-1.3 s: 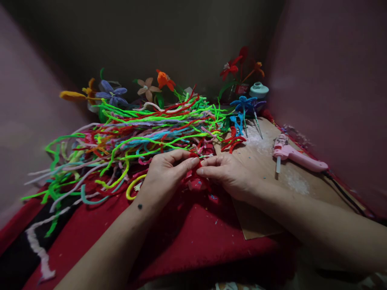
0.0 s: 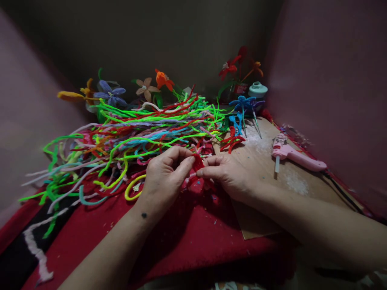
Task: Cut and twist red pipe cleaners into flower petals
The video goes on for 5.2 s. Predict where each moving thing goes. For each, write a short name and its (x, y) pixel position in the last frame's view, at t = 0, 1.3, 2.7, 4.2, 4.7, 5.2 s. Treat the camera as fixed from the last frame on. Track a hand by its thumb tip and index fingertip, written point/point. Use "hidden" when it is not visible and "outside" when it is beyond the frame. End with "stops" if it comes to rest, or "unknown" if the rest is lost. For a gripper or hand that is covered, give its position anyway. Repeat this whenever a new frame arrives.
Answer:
red pipe cleaner petal: (198, 164) (200, 159) (206, 166) (216, 160) (218, 164) (216, 167)
scissors with yellow and red handles: (137, 189) (137, 189) (137, 189) hidden (192, 190) (192, 189)
left hand: (195, 159)/(195, 162) (199, 162)/(196, 173) (202, 161)/(199, 166) unknown
right hand: (197, 175)/(208, 181) (198, 171)/(210, 176) (206, 169)/(208, 171) (219, 161)/(221, 171) (217, 164)/(218, 172) (216, 164)/(218, 172)

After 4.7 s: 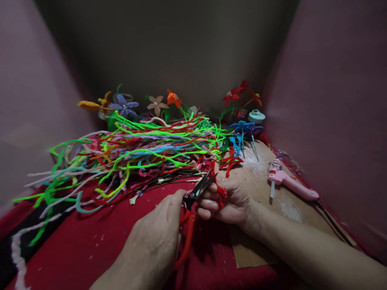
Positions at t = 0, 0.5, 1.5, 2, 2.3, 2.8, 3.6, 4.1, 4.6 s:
red pipe cleaner petal: (218, 185) (215, 188) (212, 182) (199, 182) (197, 182) (204, 179) (211, 167) stops
scissors with yellow and red handles: (190, 208) (191, 207) (169, 196) (161, 195) (134, 206) stops
left hand: (173, 222)/(186, 196) (178, 217)/(188, 195) (159, 209)/(168, 189) (164, 191)/(166, 185) (198, 183)/(190, 196) (202, 173)/(196, 185) (206, 174)/(197, 184) (199, 171)/(195, 182) (199, 176)/(198, 181)
right hand: (217, 185)/(217, 192) (216, 186)/(217, 192) (216, 186)/(217, 197) (201, 190)/(202, 195) (195, 191)/(199, 199) (199, 191)/(205, 197) (206, 174)/(206, 172) stops

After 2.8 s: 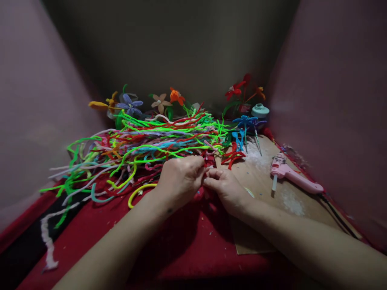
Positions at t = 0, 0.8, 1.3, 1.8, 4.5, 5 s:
red pipe cleaner petal: (206, 172) (212, 160) (211, 161) (211, 161) (208, 166) (208, 166)
scissors with yellow and red handles: (143, 195) (143, 195) (143, 195) (143, 195) (170, 201) (159, 196)
left hand: (204, 166)/(198, 177) (207, 166)/(199, 176) (201, 164)/(197, 174) (201, 168)/(200, 173) (160, 205)/(171, 191) (151, 205)/(164, 193)
right hand: (201, 182)/(207, 188) (208, 166)/(208, 165) (208, 165)/(207, 163) (208, 166)/(208, 165) (205, 172)/(214, 181) (205, 172)/(212, 178)

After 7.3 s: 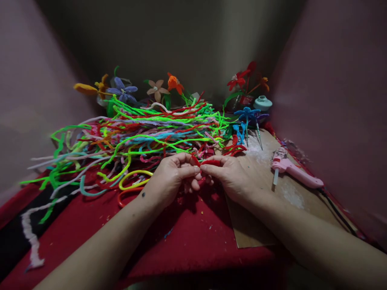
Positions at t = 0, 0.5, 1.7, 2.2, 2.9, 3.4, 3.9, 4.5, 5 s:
red pipe cleaner petal: (204, 163) (210, 162) (205, 164) (209, 169) (233, 145) (234, 149) stops
left hand: (203, 168)/(199, 169) (201, 176)/(205, 179) (192, 162)/(194, 165) (203, 176)/(198, 189) (232, 145)/(228, 150) (232, 153)/(225, 151) (232, 154)/(224, 151) (227, 157)/(221, 158) (232, 156)/(226, 154)
right hand: (200, 168)/(202, 170) (204, 168)/(210, 175) (204, 167)/(209, 173) (203, 171)/(202, 174) (182, 233)/(189, 231) (180, 227)/(185, 225) (181, 228)/(184, 224) (180, 227)/(185, 225) (179, 230)/(187, 227)

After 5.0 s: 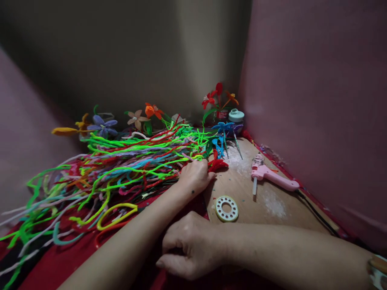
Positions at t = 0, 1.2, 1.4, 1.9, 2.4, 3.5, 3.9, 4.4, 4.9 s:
long red pipe cleaner: hidden hidden hidden hidden (154, 135) (162, 126) (155, 119) (155, 123) (170, 125)
left hand: (212, 173)/(208, 171) (192, 167)/(190, 174) (160, 160)/(158, 167) (124, 164)/(127, 167) unknown
right hand: (157, 270)/(168, 263) (160, 273)/(173, 268) (162, 272)/(179, 272) (161, 274)/(176, 276) (157, 275)/(177, 272) (157, 273)/(180, 265) (159, 273)/(176, 271) (159, 273)/(176, 273) (165, 209)/(163, 209)

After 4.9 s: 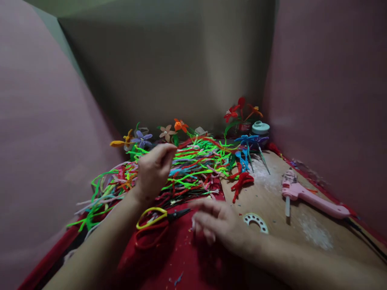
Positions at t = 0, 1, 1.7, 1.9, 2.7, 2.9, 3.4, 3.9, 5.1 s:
scissors with yellow and red handles: (160, 222) (160, 222) (160, 222) (160, 222) (160, 222) (160, 222) (160, 222) (165, 225) (178, 214)
long red pipe cleaner: (203, 141) (206, 180) (198, 192) (192, 193) (170, 194) (172, 194) (175, 185) (193, 182) (196, 183)
left hand: (175, 154)/(177, 152) (179, 201)/(181, 205) (177, 211)/(181, 212) (171, 208)/(175, 208) (138, 187)/(135, 200) (141, 192)/(132, 208) (127, 182)/(133, 191) (159, 224)/(160, 227) (171, 236)/(182, 205)
right hand: (197, 217)/(193, 216) (223, 166)/(222, 167) (218, 180)/(216, 178) (213, 193)/(205, 193) (214, 190)/(210, 190) (216, 187)/(213, 187) (210, 207)/(211, 207) (207, 197)/(208, 201) (209, 197)/(210, 197)

